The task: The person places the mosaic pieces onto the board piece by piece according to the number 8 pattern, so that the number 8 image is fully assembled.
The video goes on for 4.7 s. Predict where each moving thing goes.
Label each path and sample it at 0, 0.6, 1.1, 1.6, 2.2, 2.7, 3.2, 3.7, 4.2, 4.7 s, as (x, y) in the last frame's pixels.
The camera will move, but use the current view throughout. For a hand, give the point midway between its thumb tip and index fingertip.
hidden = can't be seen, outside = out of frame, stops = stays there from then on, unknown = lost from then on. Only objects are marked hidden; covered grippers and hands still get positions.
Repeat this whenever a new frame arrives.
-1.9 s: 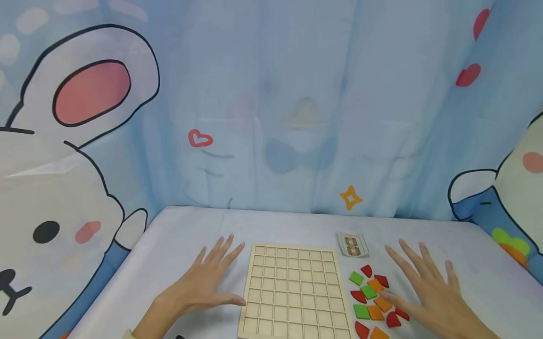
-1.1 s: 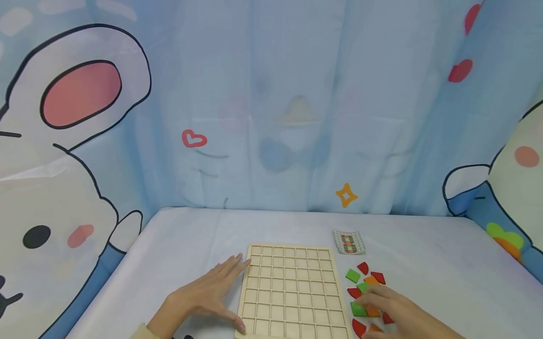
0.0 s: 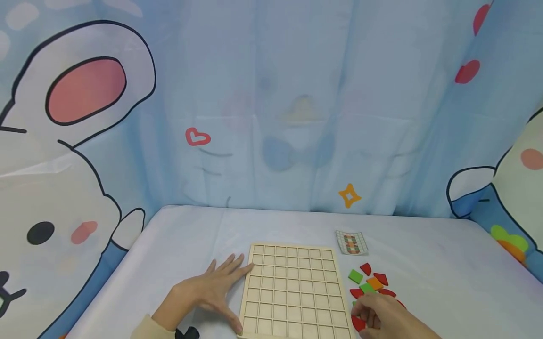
red quarter-circle mosaic piece: (358, 324) (359, 323) (362, 325) (365, 322) (327, 283) (294, 261) (282, 257) stops
right hand: (365, 319) (363, 318) (366, 320) (365, 318) (337, 283) (308, 257) (297, 252) (293, 255) stops

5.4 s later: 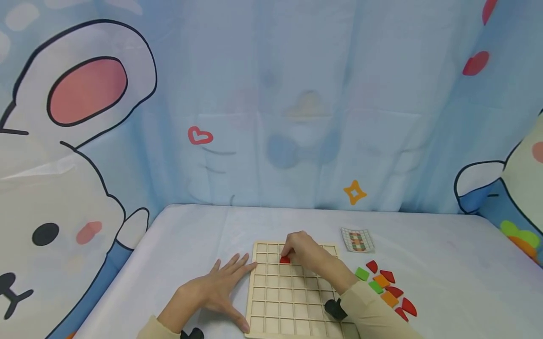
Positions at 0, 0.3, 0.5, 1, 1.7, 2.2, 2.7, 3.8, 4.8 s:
orange square mosaic piece: (394, 335) (394, 335) (394, 335) (394, 335) (394, 335) (394, 335) (393, 334) (392, 338) (320, 262)
right hand: (298, 253) (297, 256) (298, 257) (318, 267) (359, 280) (390, 314) (397, 330) (393, 332) (331, 257)

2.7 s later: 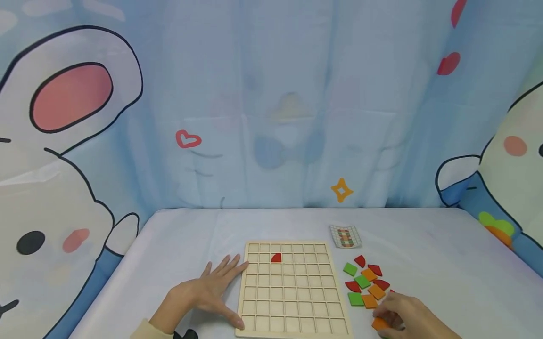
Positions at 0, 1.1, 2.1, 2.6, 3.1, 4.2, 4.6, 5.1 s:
orange square mosaic piece: (380, 324) (379, 329) (309, 259) (293, 252) (288, 257) stops
right hand: (384, 320) (380, 322) (319, 254) (303, 247) (300, 249) stops

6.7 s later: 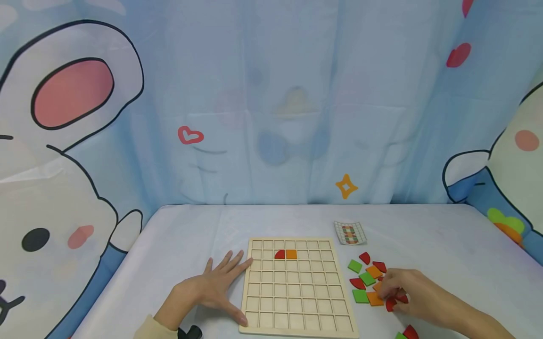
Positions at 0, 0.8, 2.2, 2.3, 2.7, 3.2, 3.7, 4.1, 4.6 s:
red quarter-circle mosaic piece: (391, 304) (390, 303) (393, 293) (385, 289) (349, 271) (314, 254) (303, 253) stops
right hand: (393, 299) (397, 300) (396, 292) (392, 287) (357, 270) (324, 249) (312, 249) stops

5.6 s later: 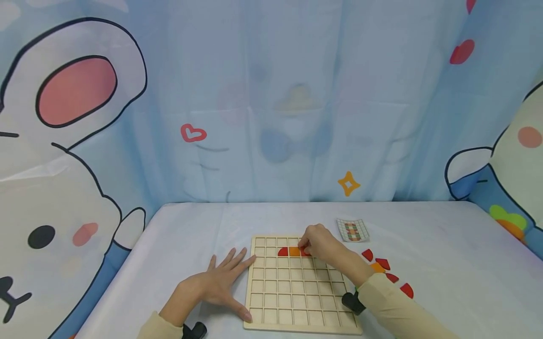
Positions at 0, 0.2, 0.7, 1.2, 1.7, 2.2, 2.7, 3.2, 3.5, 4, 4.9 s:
green square mosaic piece: (363, 292) (363, 292) (363, 292) (363, 292) (363, 292) (363, 292) (361, 292) (362, 292) (362, 294) (337, 271) (283, 261)
right hand: (316, 247) (316, 247) (326, 249) (367, 285) (382, 294) (372, 292) (367, 291) (370, 290) (371, 291) (347, 267) (295, 255)

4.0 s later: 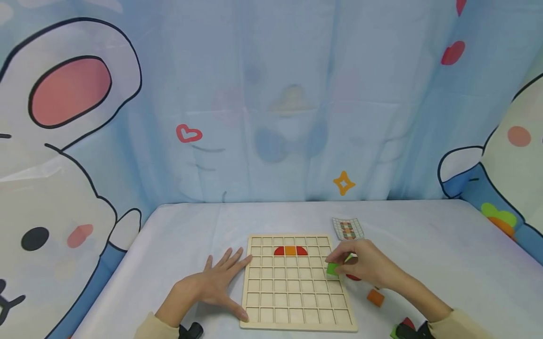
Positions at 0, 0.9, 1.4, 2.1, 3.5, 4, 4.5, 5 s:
green square mosaic piece: (333, 269) (279, 260) stops
green square mosaic piece: (395, 332) (395, 332) (395, 332) (395, 332) (395, 332) (400, 335) (372, 309) (345, 284)
right hand: (342, 265) (291, 254) (290, 255) (292, 257) (400, 330) (398, 331) unknown

